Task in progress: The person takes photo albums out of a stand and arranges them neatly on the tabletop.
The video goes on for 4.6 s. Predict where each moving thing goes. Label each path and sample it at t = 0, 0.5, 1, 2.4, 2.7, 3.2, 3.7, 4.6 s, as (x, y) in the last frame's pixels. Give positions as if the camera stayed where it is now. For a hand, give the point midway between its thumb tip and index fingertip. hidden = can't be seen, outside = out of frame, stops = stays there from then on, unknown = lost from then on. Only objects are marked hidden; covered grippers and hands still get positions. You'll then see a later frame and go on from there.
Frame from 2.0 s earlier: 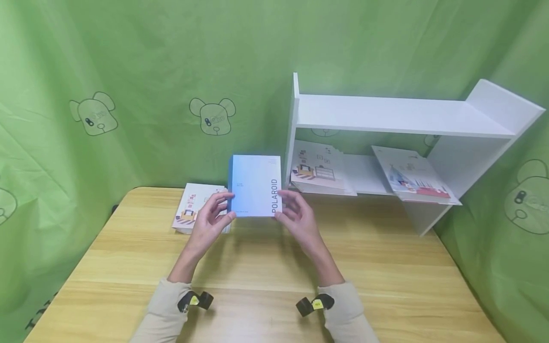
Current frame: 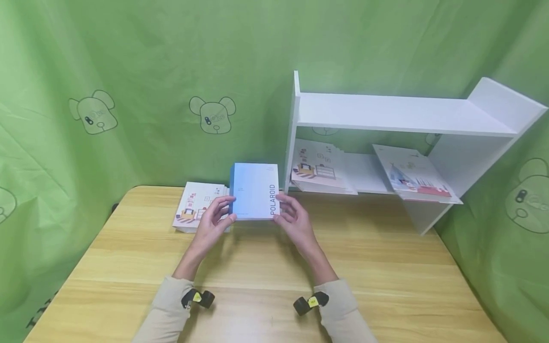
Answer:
blue Polaroid photo album: (255, 191) (255, 193) (255, 195) (254, 201) (254, 203) stops
right hand: (289, 206) (289, 207) (288, 209) (287, 213) (286, 215) stops

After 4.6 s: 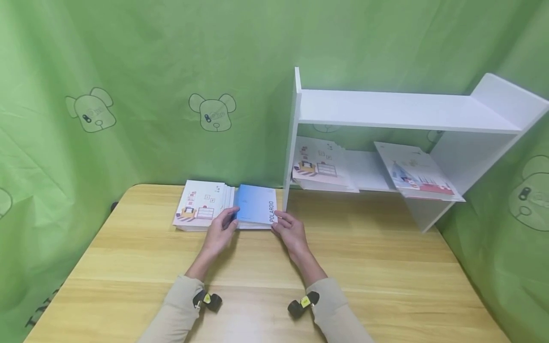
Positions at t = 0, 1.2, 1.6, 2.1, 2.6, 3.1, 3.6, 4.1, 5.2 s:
left hand: (252, 213) (254, 217) (254, 215) (252, 212) (253, 209) (256, 208) (260, 206) (267, 204) (289, 198)
right hand: (288, 218) (287, 220) (289, 220) (289, 216) (288, 217) (294, 215) (302, 213) (310, 210) (345, 201)

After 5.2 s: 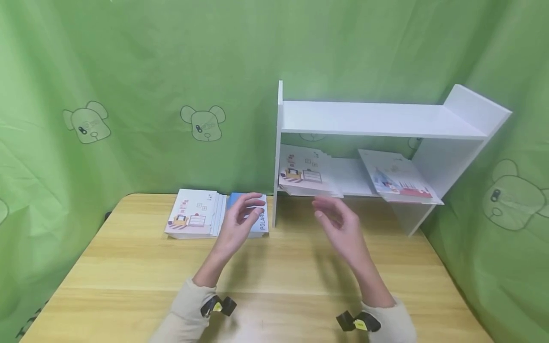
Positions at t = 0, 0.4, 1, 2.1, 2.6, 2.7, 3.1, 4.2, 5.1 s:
left hand: (275, 202) (282, 198) (287, 193) (296, 184) (297, 181) (298, 181) (298, 182) (297, 188) (296, 198)
right hand: (329, 205) (340, 201) (354, 197) (356, 190) (350, 187) (350, 187) (344, 187) (345, 195) (345, 203)

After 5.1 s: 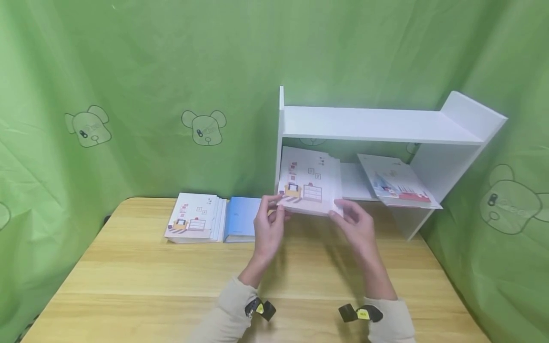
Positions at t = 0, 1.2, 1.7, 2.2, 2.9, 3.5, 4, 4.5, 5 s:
white room-illustrated photo album stack: (310, 181) (311, 189) (311, 191) (312, 195) (311, 200) (310, 203) (310, 210) (310, 215) (309, 221)
left hand: (296, 202) (297, 206) (297, 205) (298, 209) (296, 212) (295, 214) (295, 220) (294, 225) (294, 232)
right hand: (346, 207) (346, 212) (347, 209) (349, 211) (348, 216) (347, 218) (347, 223) (347, 228) (347, 234)

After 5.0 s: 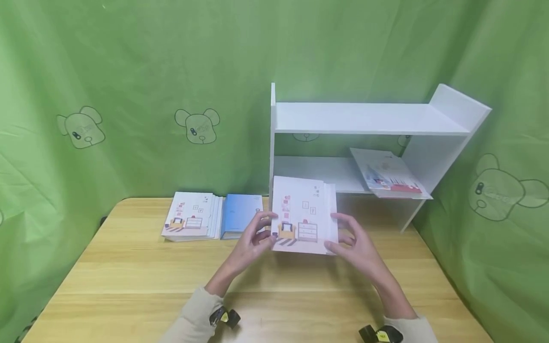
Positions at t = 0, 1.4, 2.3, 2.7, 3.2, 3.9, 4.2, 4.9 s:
white room-illustrated photo album stack: (304, 215) (301, 221) (297, 222) (294, 222) (291, 223) (286, 224) (284, 225) (276, 226)
left hand: (289, 226) (286, 233) (282, 235) (279, 234) (276, 235) (270, 237) (268, 237) (260, 238)
right hand: (341, 227) (339, 233) (335, 234) (332, 235) (329, 236) (325, 237) (322, 237) (314, 238)

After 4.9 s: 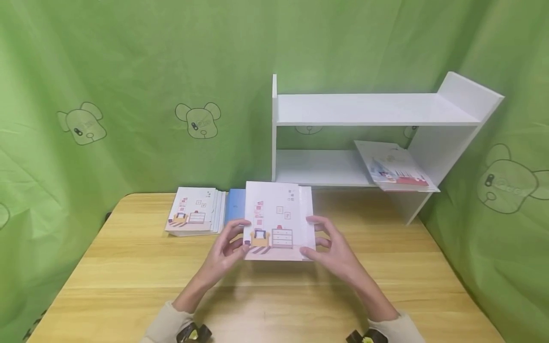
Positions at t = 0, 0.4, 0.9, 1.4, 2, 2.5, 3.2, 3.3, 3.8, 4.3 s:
white room-illustrated photo album stack: (279, 221) (275, 222) (269, 223) (264, 223) (256, 226) (251, 228) (243, 230) (243, 230) (238, 233) (229, 237)
left hand: (263, 234) (258, 236) (253, 235) (247, 236) (241, 237) (235, 241) (227, 242) (226, 243) (221, 246) (213, 248)
right hand: (317, 233) (313, 233) (307, 234) (302, 234) (295, 236) (290, 237) (281, 239) (279, 240) (275, 242) (268, 245)

